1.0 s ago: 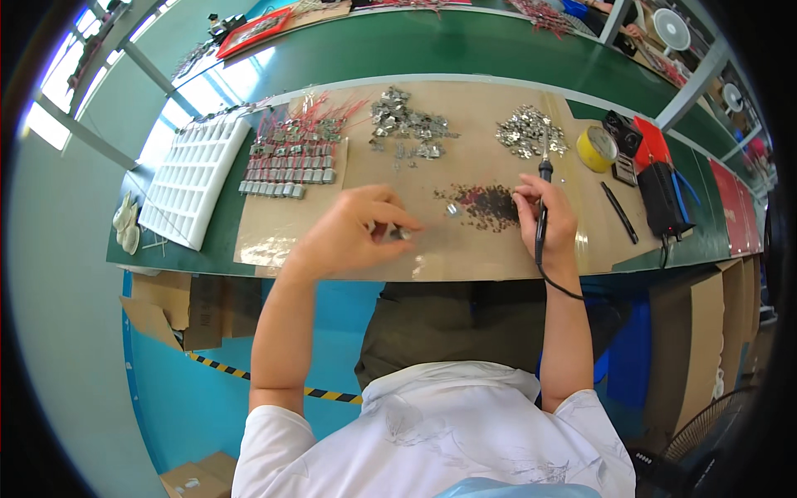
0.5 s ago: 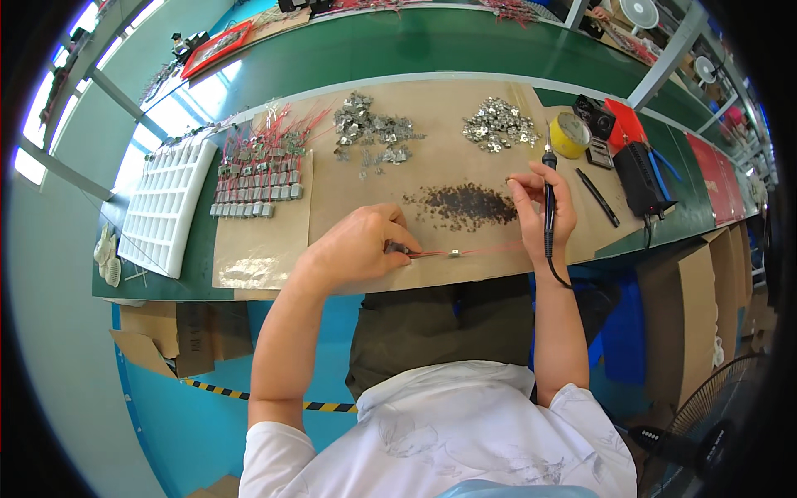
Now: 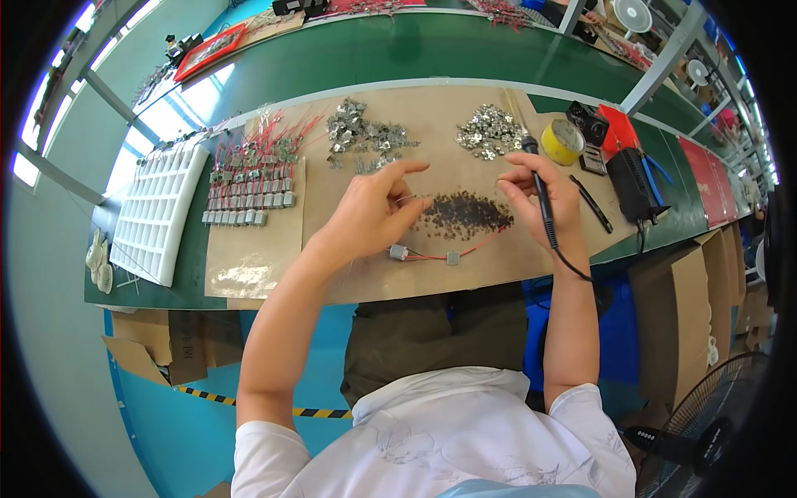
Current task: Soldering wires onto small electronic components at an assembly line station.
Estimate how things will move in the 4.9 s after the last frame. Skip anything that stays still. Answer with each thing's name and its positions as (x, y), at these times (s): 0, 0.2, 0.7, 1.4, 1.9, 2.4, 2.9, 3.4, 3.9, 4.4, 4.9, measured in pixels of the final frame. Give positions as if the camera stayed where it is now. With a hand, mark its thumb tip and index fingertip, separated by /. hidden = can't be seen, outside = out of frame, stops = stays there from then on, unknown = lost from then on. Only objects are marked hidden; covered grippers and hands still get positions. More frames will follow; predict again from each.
black soldering iron: (539, 181) (501, 189) (492, 196) (493, 195) (497, 193) (527, 212) (517, 223) stops
small silver metal contact: (499, 182) (466, 192) (461, 202) stops
left hand: (425, 205)/(423, 184) (436, 165)/(429, 167) (437, 167)/(430, 172) (439, 185)/(432, 185) (440, 189)/(433, 188) (439, 199)/(431, 196) stops
right hand: (506, 186)/(510, 158) (476, 199)/(476, 174) (471, 206)/(469, 186) (471, 204)/(469, 182) (479, 201)/(475, 179) (523, 213)/(519, 195) (513, 219)/(507, 210) stops

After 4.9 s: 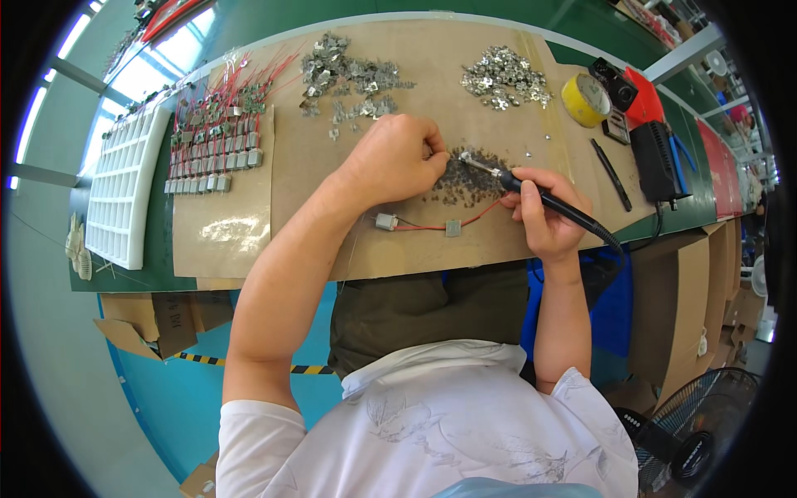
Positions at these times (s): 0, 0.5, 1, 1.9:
black soldering iron: (528, 190) (528, 193) (538, 198) (499, 204)
thin solder wire: (361, 223) (359, 226) (363, 216) (371, 199)
left hand: (442, 157)/(433, 152) (441, 159)/(432, 154) (436, 149)/(427, 148) (395, 110)/(416, 115)
right hand: (523, 183)/(517, 173) (523, 186)/(518, 176) (525, 185)/(520, 171) (474, 229)/(475, 201)

